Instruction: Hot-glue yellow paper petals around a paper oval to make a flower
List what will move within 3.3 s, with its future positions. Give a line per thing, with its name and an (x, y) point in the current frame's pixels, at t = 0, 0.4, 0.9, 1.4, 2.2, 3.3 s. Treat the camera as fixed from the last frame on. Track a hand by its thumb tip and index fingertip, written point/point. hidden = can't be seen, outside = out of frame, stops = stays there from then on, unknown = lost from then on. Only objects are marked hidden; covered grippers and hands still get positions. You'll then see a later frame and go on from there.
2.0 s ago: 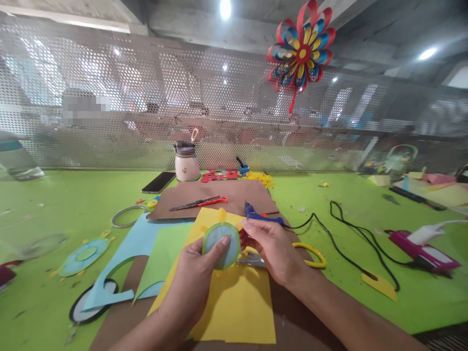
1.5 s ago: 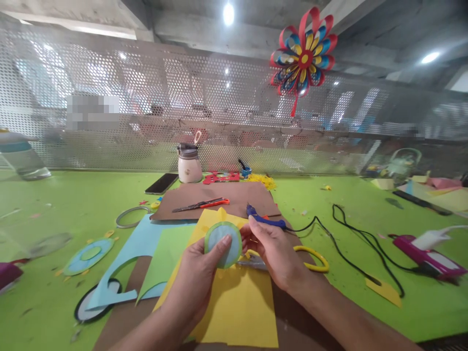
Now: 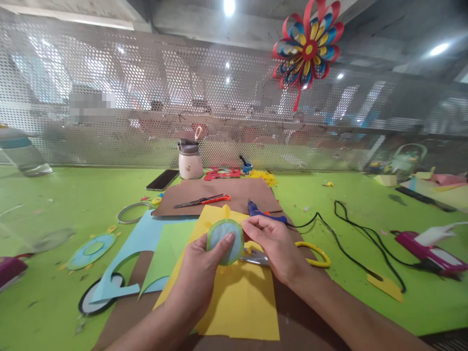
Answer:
round paper flower with yellow petals: (225, 242) (228, 243) (228, 244) (220, 236) (222, 237) (218, 227)
left hand: (235, 235)/(239, 236) (238, 237)/(242, 239) (239, 238)/(242, 241) (227, 230)/(233, 231) (226, 238)/(230, 237) (228, 228)/(227, 222)
right hand: (245, 226)/(241, 231) (242, 230)/(242, 235) (241, 230)/(241, 237) (240, 232)/(237, 236) (236, 238)/(236, 243) (251, 230)/(251, 222)

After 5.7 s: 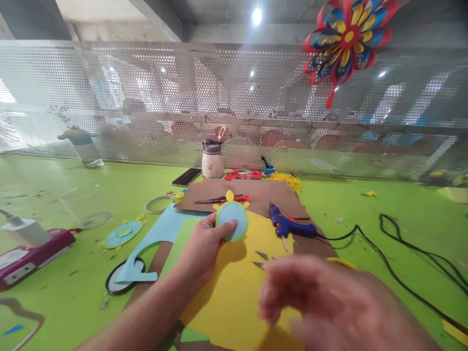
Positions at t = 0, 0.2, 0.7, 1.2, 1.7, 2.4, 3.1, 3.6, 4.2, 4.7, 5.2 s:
round paper flower with yellow petals: (232, 220) (231, 221) (230, 221) (238, 221) (252, 228) (243, 223) (243, 220) (246, 224) (250, 220) (244, 219) (243, 217)
left hand: (242, 221)/(240, 216) (242, 220)/(240, 215) (240, 221)/(239, 215) (243, 220)/(244, 217) (248, 226)/(256, 225) (243, 227)/(247, 225) (237, 221)/(242, 218) (240, 223)/(250, 223) (235, 217)/(241, 221) (238, 219)/(238, 226) (236, 218)/(236, 225)

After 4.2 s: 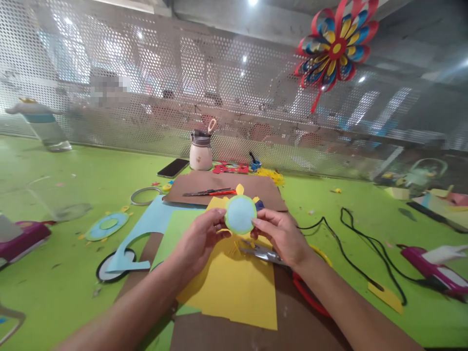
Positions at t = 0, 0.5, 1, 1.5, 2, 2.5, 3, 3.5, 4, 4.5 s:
left hand: (227, 212)/(232, 215) (229, 214)/(228, 219) (228, 213)/(227, 218) (230, 216)/(232, 221) (234, 218)/(238, 223) (233, 217)/(236, 218) (237, 219)/(241, 221) (236, 223)/(238, 223) (236, 220)/(239, 222) (238, 224)/(243, 223)
right hand: (253, 220)/(250, 224) (261, 211)/(254, 219) (264, 216)/(262, 224) (253, 224)/(253, 236) (253, 224)/(254, 235) (257, 220)/(253, 230) (253, 224)/(252, 233) (253, 225)/(254, 235) (253, 224)/(253, 234) (267, 212)/(259, 216)

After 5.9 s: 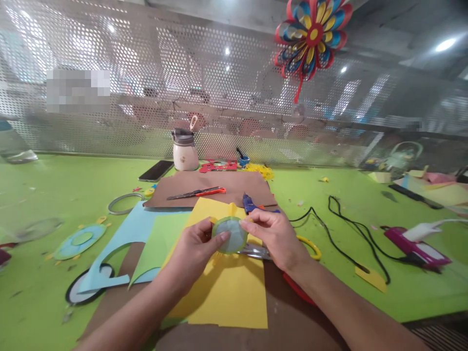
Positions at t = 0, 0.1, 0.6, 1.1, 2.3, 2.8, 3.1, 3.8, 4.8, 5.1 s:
round paper flower with yellow petals: (229, 234) (229, 234) (227, 232) (226, 233) (225, 230) (223, 230) (218, 227) (228, 211) (220, 220) (225, 220)
left hand: (233, 233)/(224, 237) (233, 232)/(223, 238) (229, 229)/(227, 233) (227, 228)/(230, 229) (227, 226)/(227, 227) (223, 226)/(225, 225) (217, 221)/(219, 223) (204, 216)/(204, 219) (220, 223)/(218, 228) (223, 222)/(224, 223)
right hand: (242, 223)/(243, 228) (241, 223)/(242, 227) (243, 220)/(240, 225) (245, 217)/(242, 223) (243, 220)/(239, 224) (235, 225)/(234, 227) (232, 232)/(231, 238) (239, 221)/(237, 225) (243, 215)/(241, 221) (239, 222)/(242, 227)

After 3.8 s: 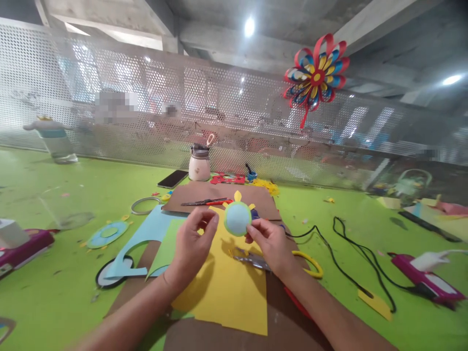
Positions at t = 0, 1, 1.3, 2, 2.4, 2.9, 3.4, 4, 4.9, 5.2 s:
round paper flower with yellow petals: (238, 217) (231, 224) (236, 224) (224, 218) (217, 216) (216, 215) (219, 218) stops
blue hot glue gun: (256, 215) (256, 215) (256, 215) (260, 222) (262, 220) (269, 219) (264, 223) stops
left hand: (218, 219)/(218, 222) (231, 227)/(229, 232) (234, 226)/(234, 228) (224, 218)/(225, 221) (220, 217)/(216, 218) (221, 218)/(219, 214) (225, 219)/(221, 217) (224, 221)/(221, 219) stops
right hand: (247, 227)/(245, 232) (251, 222)/(249, 228) (248, 227)/(249, 233) (271, 228)/(263, 225) (269, 226)/(262, 218) (276, 229)/(267, 231) (269, 235)/(263, 238) (269, 231)/(268, 242) stops

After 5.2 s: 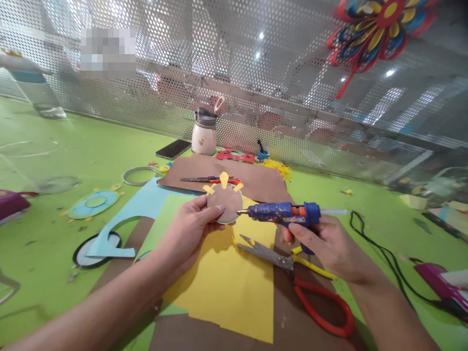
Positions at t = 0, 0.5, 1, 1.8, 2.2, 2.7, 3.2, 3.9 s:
round paper flower with yellow petals: (224, 203) (224, 202) (221, 201) (204, 182) (205, 186) (208, 191) (208, 193) (231, 209)
blue hot glue gun: (285, 214) (284, 215) (289, 213) (269, 205) (266, 219) stops
small yellow paper petal: (252, 242) (252, 242) (252, 242) (252, 242) (252, 242) (242, 247) (230, 253) (246, 229)
left hand: (229, 206)/(229, 207) (230, 206)/(229, 206) (227, 206)/(225, 207) (210, 189)/(203, 192) (210, 191)/(204, 194) (210, 195)/(206, 196) (213, 196)/(206, 200) (228, 209)/(233, 202)
right hand: (291, 227)/(289, 241) (289, 229)/(285, 240) (294, 225)/(286, 236) (274, 216)/(268, 199) (264, 230)/(259, 224) (231, 260)/(239, 266) (237, 251)/(234, 259) (250, 228)/(247, 233)

